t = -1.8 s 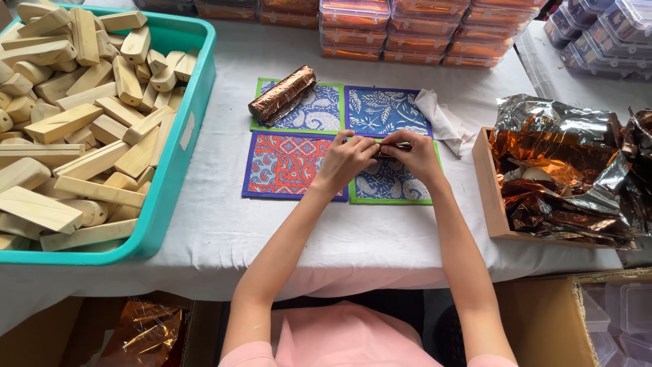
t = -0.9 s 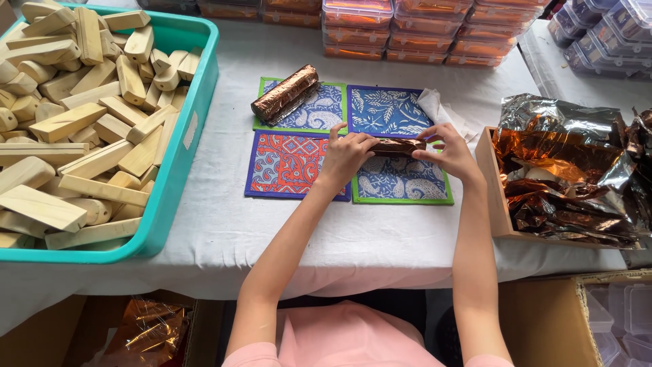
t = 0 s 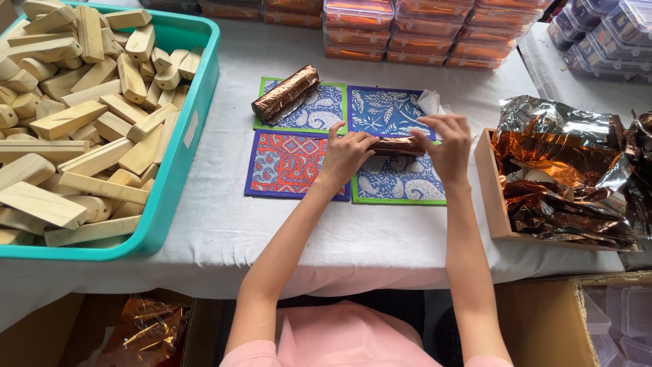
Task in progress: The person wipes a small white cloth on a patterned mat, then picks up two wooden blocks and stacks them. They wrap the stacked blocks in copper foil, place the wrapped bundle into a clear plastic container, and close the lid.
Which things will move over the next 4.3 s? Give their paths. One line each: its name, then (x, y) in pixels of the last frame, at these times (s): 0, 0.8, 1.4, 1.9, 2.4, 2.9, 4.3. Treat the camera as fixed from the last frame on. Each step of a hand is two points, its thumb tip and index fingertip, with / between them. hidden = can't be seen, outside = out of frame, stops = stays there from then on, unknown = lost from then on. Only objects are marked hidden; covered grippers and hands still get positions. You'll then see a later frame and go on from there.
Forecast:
copper foil-wrapped bundle: (393, 147) (383, 148) (329, 96) (311, 100) (315, 98) (305, 105) (312, 97)
left hand: (373, 154)/(376, 142) (363, 152)/(371, 138) (324, 122)/(314, 102) (306, 116)/(290, 101) (314, 110)/(296, 93) (384, 158)/(382, 139) (307, 120)/(294, 96)
right hand: (412, 132)/(420, 120) (389, 161)/(384, 135) (379, 151)/(407, 110) (380, 152)/(404, 113) (380, 154)/(402, 114) (386, 150)/(405, 112) (347, 122)/(320, 101)

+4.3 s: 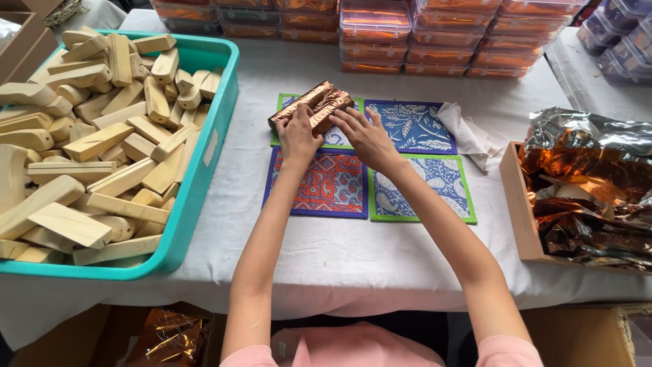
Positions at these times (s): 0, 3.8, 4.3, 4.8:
left hand: (321, 135)/(307, 112) (371, 168)/(365, 148) (370, 169)/(363, 149) (365, 161)/(358, 138)

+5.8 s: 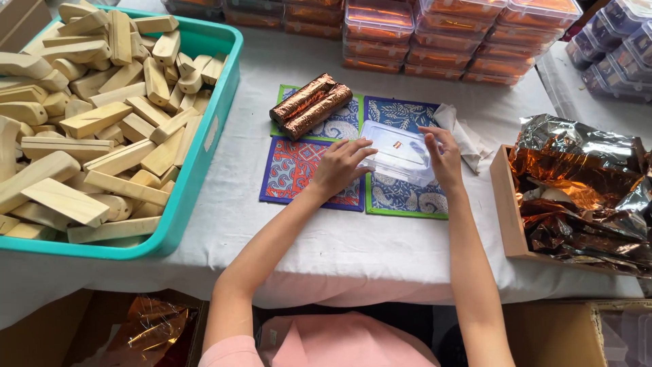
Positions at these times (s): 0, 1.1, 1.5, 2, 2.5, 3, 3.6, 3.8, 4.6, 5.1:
clear plastic hinged container: (395, 153) (390, 169) (389, 167) (388, 163) (389, 164) (389, 161) stops
small white cloth: (463, 136) (463, 136) (463, 136) (460, 134) (449, 145) (440, 149) (466, 137) (462, 137) (395, 152) (371, 140)
left hand: (372, 172)/(374, 151) (370, 171)/(356, 129) (370, 183)/(353, 127) (375, 187)/(364, 132) (371, 165)/(364, 131) (369, 162)/(364, 136) (372, 168)/(362, 131) (372, 180)/(359, 128) (372, 182)/(350, 128) (372, 182)/(348, 128)
right hand: (428, 136)/(421, 130) (422, 137)/(441, 133) (415, 144)/(415, 136) (450, 149)/(460, 139) (458, 135)/(472, 115) (439, 161)/(439, 139) (491, 128)/(487, 135) (474, 121)/(472, 122) (405, 163)/(398, 150) (370, 161)/(361, 144)

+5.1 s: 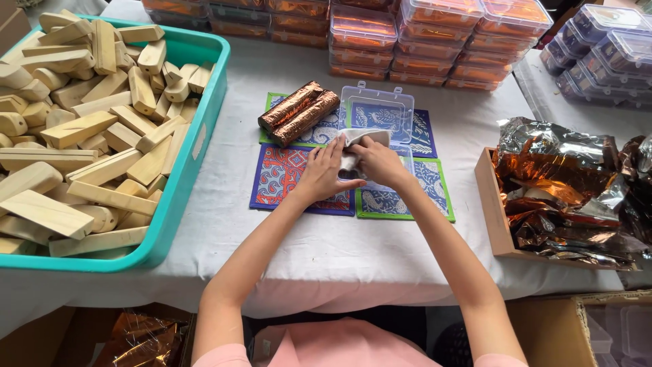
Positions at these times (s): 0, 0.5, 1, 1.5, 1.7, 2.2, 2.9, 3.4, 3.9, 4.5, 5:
small white cloth: (362, 146) (353, 153) (381, 162) (355, 149) (358, 146) (381, 159) (355, 150) (389, 157) (359, 162) (357, 146) (359, 160)
right hand: (362, 166)/(352, 150) (352, 174)/(342, 173) (395, 174)/(384, 176) (350, 165)/(343, 166) (355, 155)/(347, 157) (395, 173)/(387, 174) (356, 162)/(344, 157) (393, 161)/(387, 158) (376, 176)/(366, 174) (367, 152)/(359, 148) (369, 171)/(368, 168)

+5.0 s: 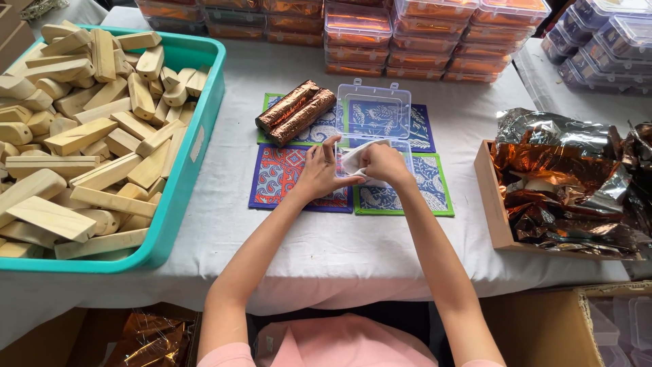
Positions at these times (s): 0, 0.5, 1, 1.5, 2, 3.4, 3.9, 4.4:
copper foil-wrapped bundle: (303, 117) (303, 117) (303, 117) (308, 112) (312, 109) (374, 123) (372, 132) (374, 162)
small white cloth: (357, 159) (383, 115) (464, 131) stops
left hand: (363, 183)/(336, 136) (363, 184)/(334, 131) (357, 174)/(333, 126) (306, 127)/(304, 113) (302, 118)/(303, 98) (379, 144)/(360, 118) (367, 132)/(344, 105) (362, 152)/(354, 148)
right hand: (368, 170)/(366, 167) (389, 131)/(386, 123) (427, 133)/(428, 118) (408, 127)/(407, 116) (408, 127)/(407, 117) (383, 132)/(382, 123) (389, 136)/(386, 125) (385, 154)/(379, 150)

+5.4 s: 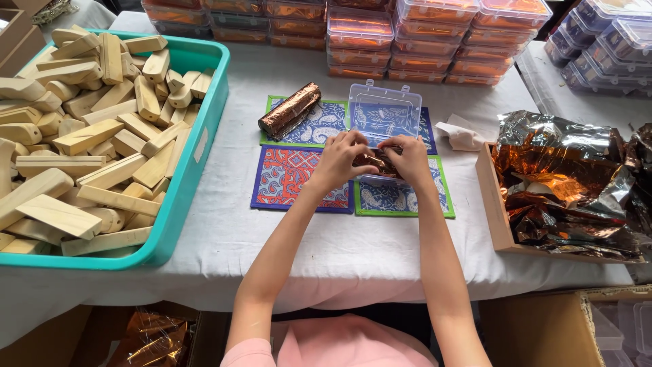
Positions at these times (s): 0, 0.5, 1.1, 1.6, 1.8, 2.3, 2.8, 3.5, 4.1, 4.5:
left hand: (374, 174)/(367, 157) (363, 162)/(360, 130) (367, 163)/(367, 157) (372, 152)/(366, 152) (375, 163)/(370, 154) (371, 172)/(368, 157) (372, 172)/(369, 157) (372, 172)/(368, 158) (371, 168)/(366, 159) (362, 161)/(360, 149)
right hand: (386, 148)/(381, 146) (374, 165)/(370, 146) (372, 166)/(370, 152) (378, 161)/(375, 149) (380, 162)/(377, 154) (380, 159)/(384, 154) (404, 169)/(392, 157) (407, 167)/(405, 162) (376, 167)/(376, 155) (376, 174)/(378, 160)

